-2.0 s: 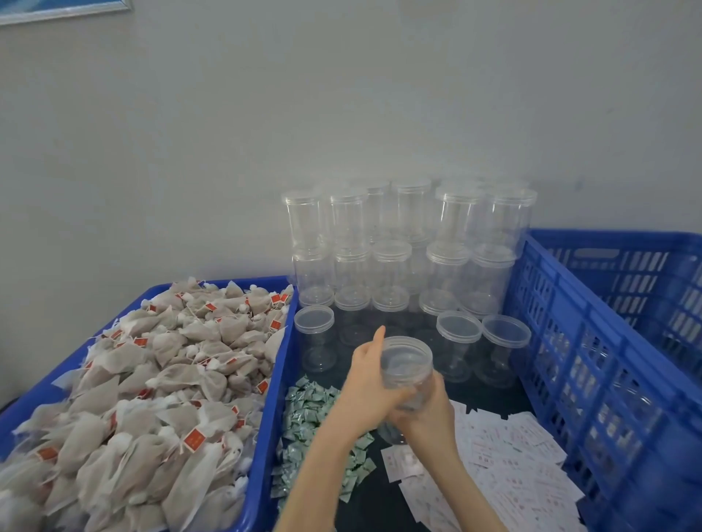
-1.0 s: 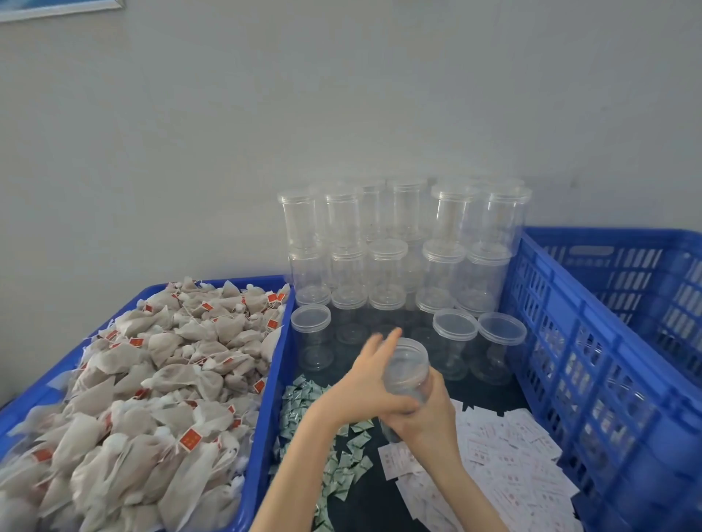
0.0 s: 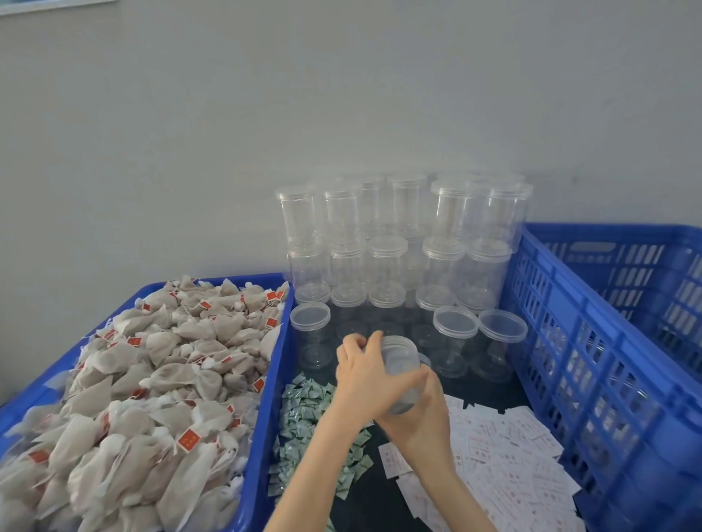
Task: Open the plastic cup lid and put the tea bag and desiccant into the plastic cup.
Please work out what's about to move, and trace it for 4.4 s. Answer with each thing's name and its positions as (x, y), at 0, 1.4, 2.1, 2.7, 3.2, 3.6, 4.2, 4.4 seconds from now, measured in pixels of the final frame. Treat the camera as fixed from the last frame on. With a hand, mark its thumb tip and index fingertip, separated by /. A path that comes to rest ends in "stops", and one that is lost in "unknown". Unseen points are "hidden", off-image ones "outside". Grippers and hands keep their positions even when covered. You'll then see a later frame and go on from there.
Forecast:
clear plastic cup: (400, 383) (421, 378) (428, 374) (401, 383) (349, 385) (311, 410) (298, 424) (299, 423)
clear round plastic lid: (395, 353) (366, 330) (378, 358) (372, 361) (366, 365) (360, 369) stops
left hand: (428, 372)/(385, 325) (380, 339)/(357, 318) (384, 358)/(369, 356) (377, 357)/(372, 356) (315, 325)/(318, 311) (220, 363)/(226, 362) (216, 365)/(223, 360) (219, 356)/(223, 354)
right hand: (364, 405)/(407, 367) (387, 384)/(433, 359) (398, 393)/(434, 357) (371, 407)/(410, 365) (318, 418)/(355, 363) (285, 448)/(317, 389) (269, 472)/(306, 397) (270, 471)/(306, 400)

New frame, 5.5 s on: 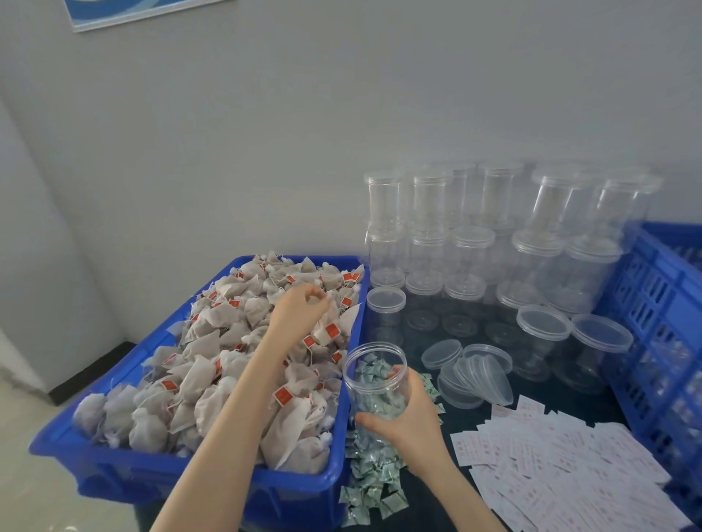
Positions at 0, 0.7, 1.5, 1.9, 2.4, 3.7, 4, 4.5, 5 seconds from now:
clear plastic cup: (376, 389) (384, 386) (391, 388) (387, 388) (380, 390) (398, 389) stops
white tea bag with red tag: (321, 310) (383, 358) (396, 410) (394, 409) (387, 410) (404, 412) stops
white tea bag with red tag: hidden hidden hidden hidden (315, 284) (410, 405) stops
left hand: (329, 296)/(327, 298) (394, 341)/(395, 334) (299, 343)/(302, 333) (297, 324)/(295, 319) (299, 271)/(308, 273) (338, 347)/(338, 342) (339, 362)/(342, 366) (320, 353)/(327, 347) (310, 351)/(319, 350)
right hand: (351, 426)/(381, 370) (357, 412)/(388, 363) (366, 419)/(396, 373) (363, 421)/(393, 373) (355, 424)/(385, 374) (371, 418)/(403, 367) stops

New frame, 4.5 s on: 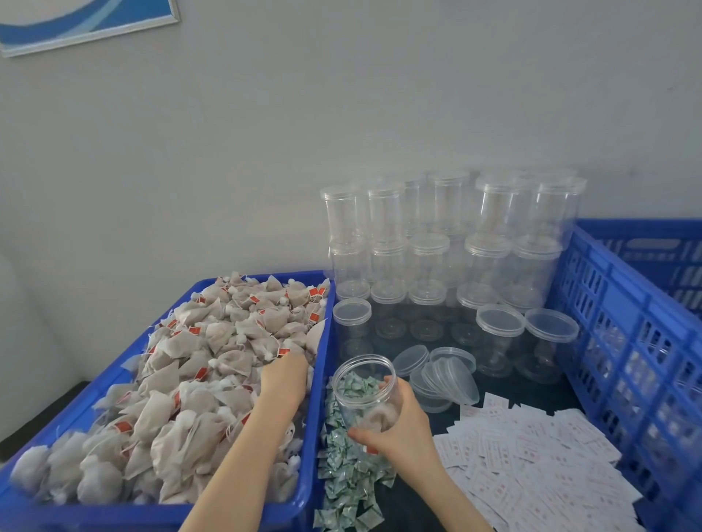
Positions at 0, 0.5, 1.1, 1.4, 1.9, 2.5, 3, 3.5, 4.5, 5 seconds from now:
clear plastic cup: (366, 400) (364, 401) (361, 397) (362, 397) (379, 398) (376, 395) (373, 396) (374, 394) (383, 395) (381, 394)
white tea bag with red tag: hidden hidden (301, 324) (330, 300) (376, 391) (382, 409) (379, 410) (381, 409) hidden hidden
white tea bag with red tag: hidden hidden hidden hidden hidden hidden hidden (300, 338) (383, 390) (385, 392)
left hand: (287, 373)/(294, 366) (276, 372)/(285, 370) (291, 314)/(292, 307) (315, 288)/(326, 280) (375, 385)/(379, 397) (316, 333)/(326, 324) (292, 366)/(296, 356) (290, 343)/(291, 334) (383, 380)/(397, 379) (371, 359)/(383, 349)
right hand: (340, 435)/(376, 375) (337, 436)/(371, 376) (335, 433)/(372, 374) (337, 431)/(373, 375) (345, 434)/(377, 378) (354, 431)/(386, 376) (349, 432)/(383, 375) (351, 434)/(386, 374) (361, 432)/(384, 382) (359, 427)/(387, 375)

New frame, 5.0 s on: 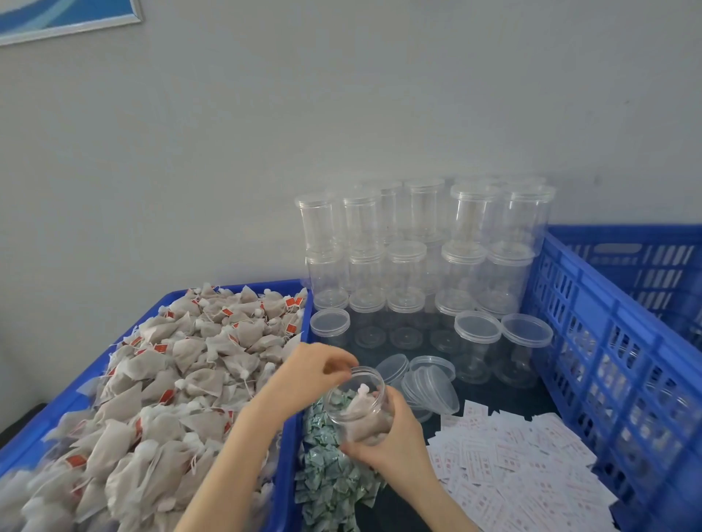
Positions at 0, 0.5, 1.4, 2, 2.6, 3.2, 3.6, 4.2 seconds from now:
clear plastic cup: (360, 410) (357, 412) (358, 414) (373, 420) (412, 415) (436, 420) (436, 425) (443, 432)
white tea bag with red tag: hidden hidden (292, 331) (378, 407) (419, 409) (441, 414) (442, 420) (455, 428)
left hand: (348, 373)/(361, 363) (274, 392)/(281, 391) (279, 325)/(289, 316) (371, 392)/(379, 385) (356, 375)/(363, 377) (341, 434)/(352, 423) (348, 410)/(353, 398) (430, 424)/(445, 425)
right hand: (336, 448)/(365, 389) (335, 453)/(367, 389) (333, 455)/(368, 392) (349, 462)/(373, 400) (382, 447)/(421, 389) (408, 452)/(441, 403) (409, 457)/(443, 405) (415, 468)/(445, 409)

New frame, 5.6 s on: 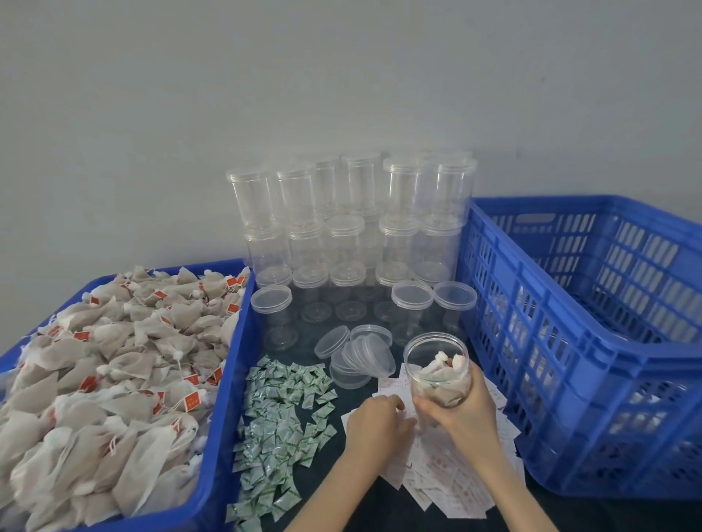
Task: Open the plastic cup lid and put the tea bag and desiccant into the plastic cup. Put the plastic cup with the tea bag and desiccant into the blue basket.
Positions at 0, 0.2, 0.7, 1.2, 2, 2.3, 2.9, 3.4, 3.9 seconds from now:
clear plastic cup: (438, 375) (436, 376) (435, 379) (426, 384) (428, 383) (434, 366) (435, 329) (469, 244) (549, 228)
white tea bag with red tag: (442, 370) (440, 370) (439, 373) (437, 379) (442, 379) (446, 362) (441, 325) (474, 239) (550, 228)
white printed paper slip: hidden (403, 422) (394, 401) (414, 357) (431, 382) (427, 367) (430, 332) (464, 228) hidden
left hand: (409, 416)/(401, 409) (418, 429)/(404, 411) (394, 388)/(397, 387) (422, 337)/(421, 335) (425, 357)/(429, 365) (435, 358)/(430, 312) (459, 346)/(405, 274) (461, 281)/(432, 227) (440, 306)/(454, 290)
right hand: (409, 405)/(442, 360) (407, 405)/(440, 361) (408, 408)/(443, 364) (397, 413)/(432, 368) (399, 418)/(429, 364) (407, 403)/(437, 355) (414, 330)/(438, 273) (458, 213)/(477, 179) (536, 198)/(570, 181)

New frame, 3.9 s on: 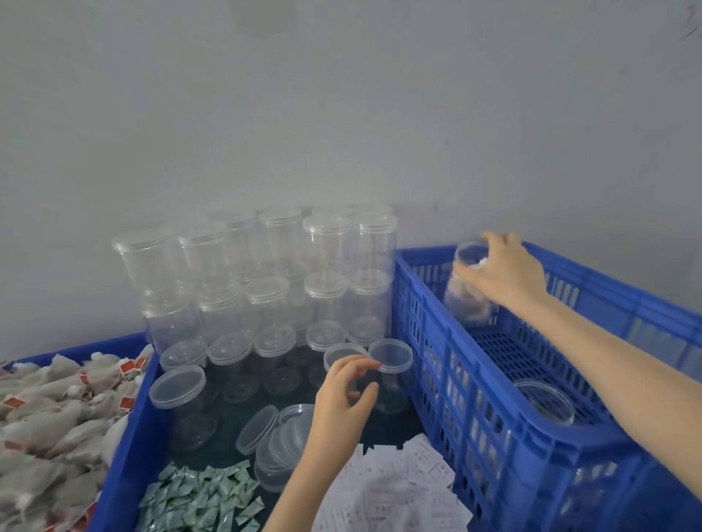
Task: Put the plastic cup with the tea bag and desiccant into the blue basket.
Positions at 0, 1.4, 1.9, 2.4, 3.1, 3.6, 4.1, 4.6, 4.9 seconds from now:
clear plastic cup with lid: (185, 408) (185, 408) (185, 408) (185, 408) (185, 408) (188, 406) (198, 413) (243, 400) (279, 441)
left hand: (372, 385)/(384, 367) (347, 400)/(359, 387) (337, 403)/(348, 389) (285, 419)/(295, 403) (199, 400)/(173, 378) (198, 398)/(168, 381) (213, 397)/(168, 383) (257, 380)/(223, 337) (296, 432)/(281, 364)
right hand: (455, 257)/(483, 239) (487, 367)/(487, 339) unknown

